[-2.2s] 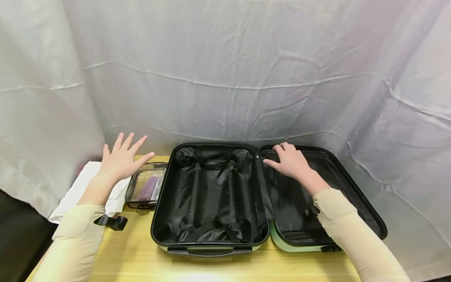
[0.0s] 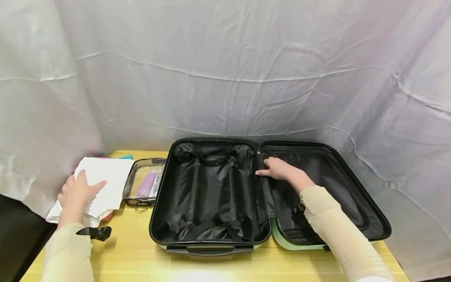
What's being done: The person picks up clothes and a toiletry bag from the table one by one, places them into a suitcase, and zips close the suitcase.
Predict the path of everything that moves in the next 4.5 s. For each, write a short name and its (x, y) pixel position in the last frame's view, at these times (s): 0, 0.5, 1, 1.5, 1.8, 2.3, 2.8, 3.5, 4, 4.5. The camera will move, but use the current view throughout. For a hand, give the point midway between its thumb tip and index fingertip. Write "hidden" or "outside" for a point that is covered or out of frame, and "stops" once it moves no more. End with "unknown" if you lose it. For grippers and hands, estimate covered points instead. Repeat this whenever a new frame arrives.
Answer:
folded white garment: (94, 188) (93, 187) (93, 187) (97, 188) (96, 188) (95, 188) (95, 185) (96, 174) (123, 153) (152, 138)
left hand: (96, 174) (95, 174) (104, 173) (104, 174) (107, 176) (105, 175) (95, 169) (92, 160) (117, 141) (145, 127)

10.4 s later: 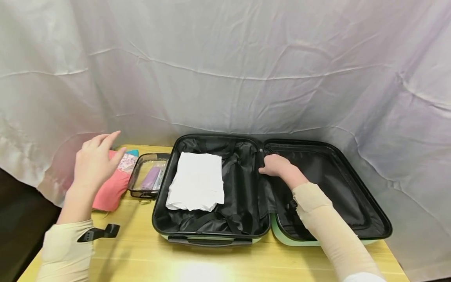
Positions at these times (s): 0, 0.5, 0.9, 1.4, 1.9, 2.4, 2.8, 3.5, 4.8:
folded pink shirt with floral patch: (109, 183) (109, 183) (109, 183) (109, 183) (107, 180) (107, 180) (107, 180) (107, 180) (104, 163)
left hand: (124, 140) (104, 147) (105, 151) (105, 162) (107, 166) (110, 168) (111, 169) (111, 169) (102, 151)

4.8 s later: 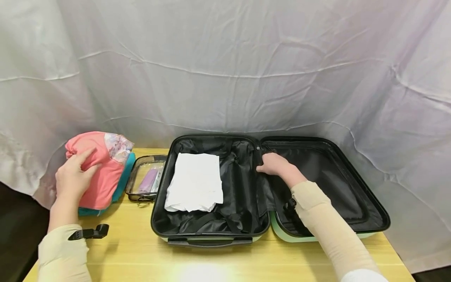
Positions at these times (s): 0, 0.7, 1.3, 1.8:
folded pink shirt with floral patch: (99, 166) (115, 152) (137, 143) (156, 138)
left hand: (98, 155) (114, 142) (136, 132) (155, 126)

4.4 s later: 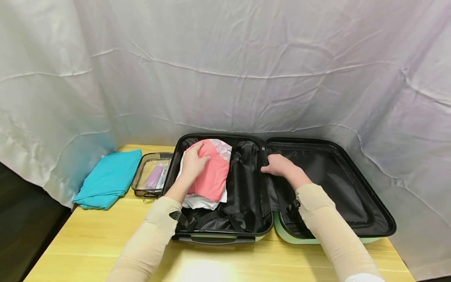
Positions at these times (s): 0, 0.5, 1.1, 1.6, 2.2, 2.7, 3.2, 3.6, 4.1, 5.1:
folded pink shirt with floral patch: (208, 168) (205, 173) (204, 174) stops
left hand: (208, 148) (201, 156) (215, 162) (214, 167) (213, 161) (204, 144) (179, 138) (152, 143) (122, 151) (107, 163)

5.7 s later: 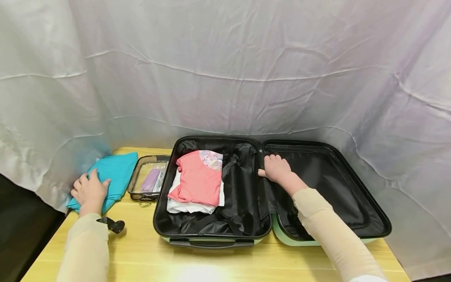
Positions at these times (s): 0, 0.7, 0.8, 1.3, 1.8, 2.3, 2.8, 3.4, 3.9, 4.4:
folded turquoise garment: (106, 181) (111, 181) (111, 182) (111, 182) (111, 181) (112, 181) (109, 179) (104, 172) (105, 162) (121, 145)
left hand: (103, 173) (108, 174) (107, 174) (107, 174) (113, 172) (114, 172) (108, 169) (103, 160) (104, 150) (119, 134)

